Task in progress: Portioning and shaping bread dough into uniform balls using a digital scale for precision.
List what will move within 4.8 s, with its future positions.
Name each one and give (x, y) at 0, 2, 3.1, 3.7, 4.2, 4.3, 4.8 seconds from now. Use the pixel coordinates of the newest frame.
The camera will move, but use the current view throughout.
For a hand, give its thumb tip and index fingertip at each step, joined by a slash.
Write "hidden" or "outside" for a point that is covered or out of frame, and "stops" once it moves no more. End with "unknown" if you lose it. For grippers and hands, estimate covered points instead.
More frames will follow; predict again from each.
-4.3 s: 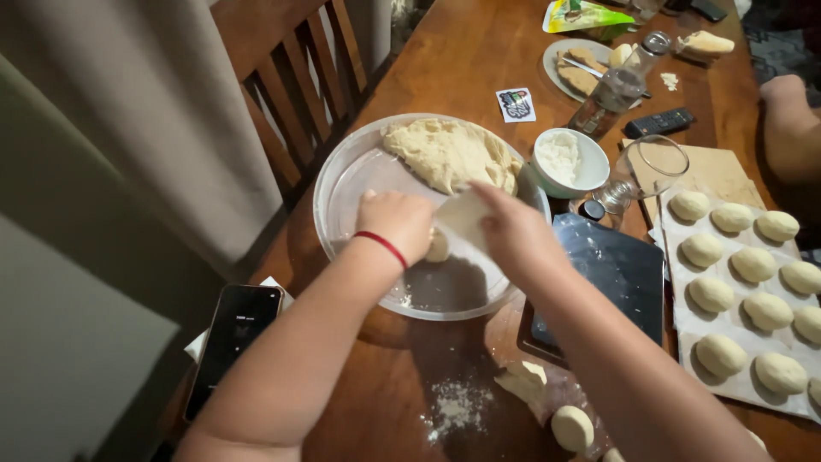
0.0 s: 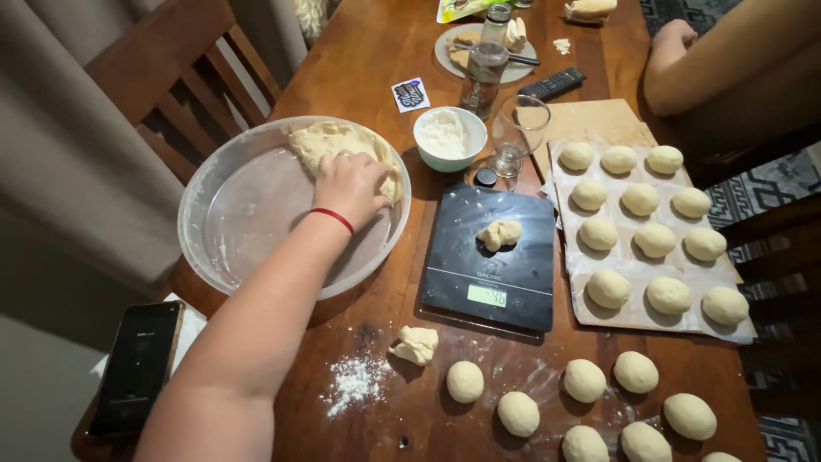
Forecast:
white plastic dough scraper: hidden outside hidden hidden outside outside (795, 447)
left hand: (386, 199)/(385, 174) (468, 260)/(458, 254) (392, 198)/(393, 177) (389, 186)/(386, 184) (480, 222)/(477, 215) (492, 228)/(488, 218) (496, 234)/(499, 234)

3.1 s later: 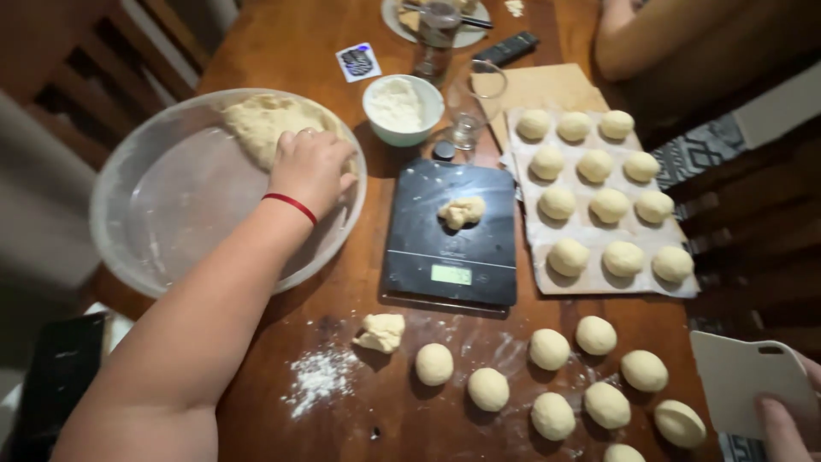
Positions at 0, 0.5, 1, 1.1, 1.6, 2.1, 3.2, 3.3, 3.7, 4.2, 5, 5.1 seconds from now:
white plastic dough scraper: hidden hidden (766, 419) (767, 425) (750, 389) (670, 358) (676, 364) stops
small portion of dough: (380, 332) (380, 332) (380, 332) (380, 332) (380, 332) (380, 332) (358, 340) (340, 350) (322, 384) (293, 439) (376, 355) (369, 349)
left hand: (350, 177)/(349, 153) (346, 164)/(342, 161) (446, 198)/(442, 190) (458, 203)/(453, 192) (463, 209)/(465, 208) (466, 235)/(457, 235) (311, 297)/(303, 294) (304, 298)/(297, 296) (288, 304)/(285, 301) (306, 315)/(311, 310) (369, 360)/(370, 341) (369, 351)/(366, 338)

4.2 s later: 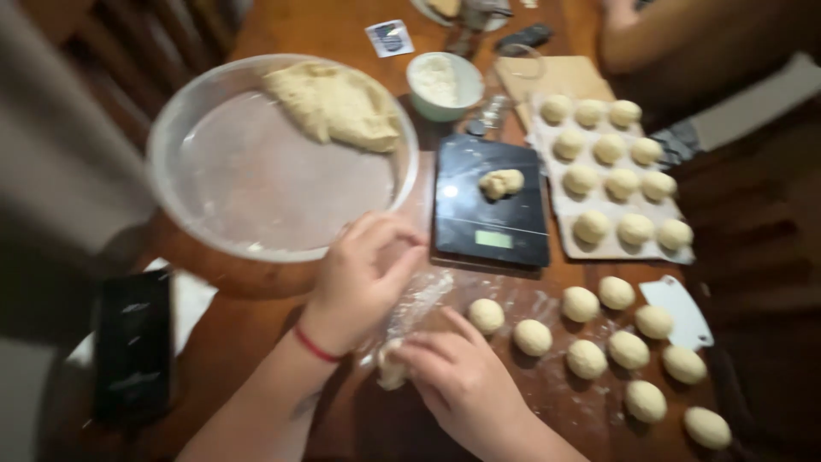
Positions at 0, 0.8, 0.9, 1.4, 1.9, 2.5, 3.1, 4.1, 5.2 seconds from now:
small portion of dough: (393, 363) (451, 295) (449, 288) (449, 295) (462, 283) (448, 281) (472, 283) (456, 282) (450, 289)
left hand: (418, 248)/(423, 243) (459, 294)/(456, 278) (457, 287)/(452, 276) (452, 276)/(454, 265) (485, 320)/(477, 268) (477, 298)/(476, 279) (475, 299)/(462, 267) (472, 287)/(479, 278) (459, 281)/(474, 272)
right hand: (413, 365)/(393, 351) (482, 293)/(471, 286) (482, 302)/(469, 277) (477, 301)/(466, 280) (481, 313)/(484, 292) (472, 310)/(475, 285) (502, 291)/(502, 272) (472, 309)/(496, 290) (461, 321)/(492, 293)

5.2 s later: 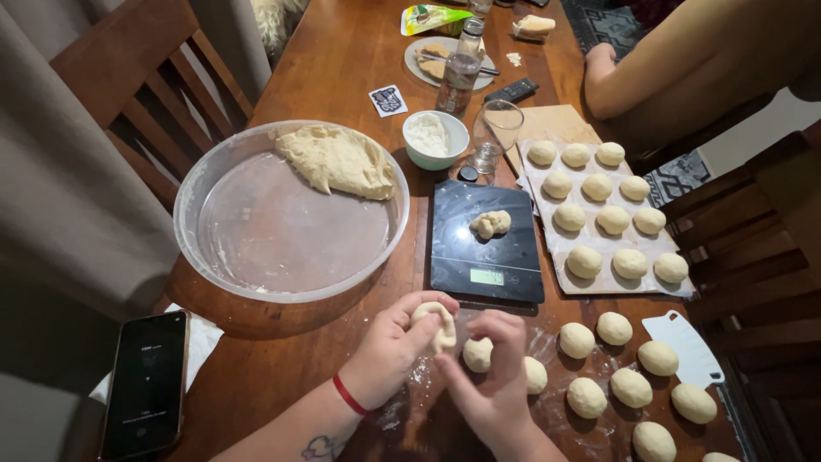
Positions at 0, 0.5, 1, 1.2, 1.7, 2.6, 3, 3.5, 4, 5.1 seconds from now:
small portion of dough: (435, 326) (440, 333) (461, 321) (454, 315) (431, 330) (437, 335) (430, 337) (440, 340) (431, 352) (372, 414)
left hand: (440, 318)/(455, 309) (446, 318)/(459, 321) (453, 326)/(441, 309) (454, 330)/(456, 296) (439, 315)/(457, 298) (442, 311)/(452, 334) (435, 308)/(456, 324) (439, 316)/(473, 305) (445, 327)/(472, 335) (346, 294)/(405, 271)
right hand: (441, 356)/(470, 328) (442, 355)/(463, 318) (478, 331)/(489, 313) (470, 335)/(471, 318) (437, 359)/(450, 320) (443, 355)/(459, 329) (441, 354)/(462, 319) (441, 356)/(437, 322) (451, 342)/(421, 353) (378, 430)/(370, 390)

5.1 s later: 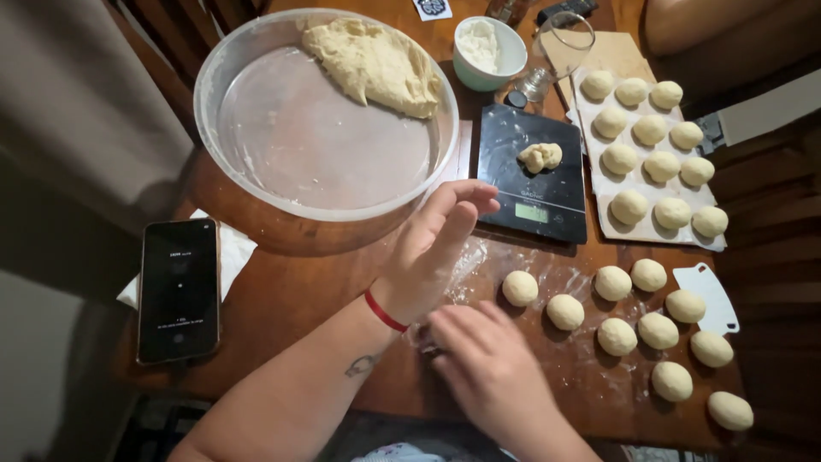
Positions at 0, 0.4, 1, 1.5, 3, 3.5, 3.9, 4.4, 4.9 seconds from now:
small portion of dough: (432, 340) (457, 328) (449, 338) (446, 324) hidden (449, 343) (458, 311) (456, 335) (497, 309)
left hand: (462, 211)/(496, 194) (467, 224)/(497, 195) (451, 219)/(494, 195) (445, 210)/(494, 197) (458, 215)/(500, 206) (447, 201)/(495, 207) (429, 177)/(477, 199) (438, 178)/(482, 203) (438, 180)/(482, 206)
right hand: (437, 355)/(432, 317) (459, 338)/(449, 305) (445, 354)/(437, 316) (428, 347)/(460, 295) (457, 359)/(418, 334) (471, 354)/(441, 328) (447, 328)/(455, 286) (457, 366)/(465, 323) (487, 325)/(489, 292)

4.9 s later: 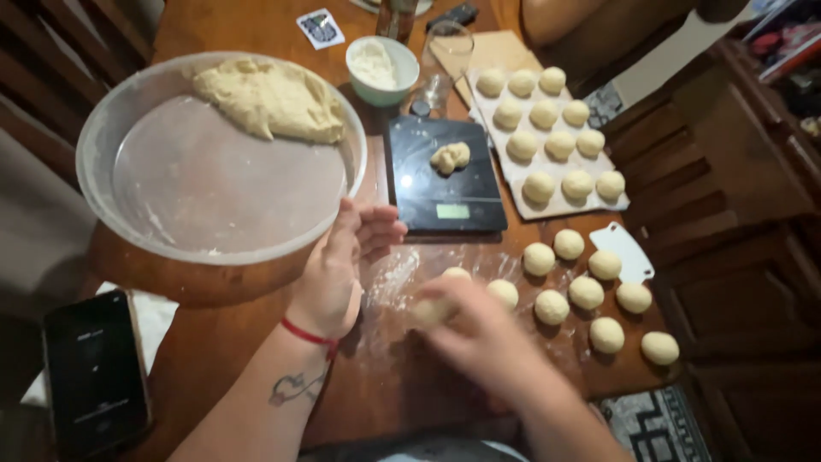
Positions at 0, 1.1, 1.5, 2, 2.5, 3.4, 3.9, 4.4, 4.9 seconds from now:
small portion of dough: (432, 309) (493, 259) (493, 259) (493, 259) (493, 259) (493, 259) (493, 259) (493, 259) hidden
small portion of dough: (450, 158) (447, 154) (459, 163) (362, 322) (384, 298) (421, 257) (422, 246) (422, 240) (399, 239)
left hand: (340, 203)/(394, 217) (332, 194)/(385, 201) (330, 193)/(385, 199) (316, 193)/(380, 201) (324, 196)/(382, 203) (427, 254)/(418, 245) (411, 237)/(408, 223) (441, 260)/(430, 225) (400, 234)/(406, 212)
right hand: (423, 327)/(418, 296) (446, 163)/(442, 145) (459, 175)/(460, 149) (360, 333)/(358, 320) (354, 312)/(359, 326) (444, 249)/(427, 239) (438, 257)/(431, 238) (433, 263)/(427, 241) (480, 238)/(470, 220)

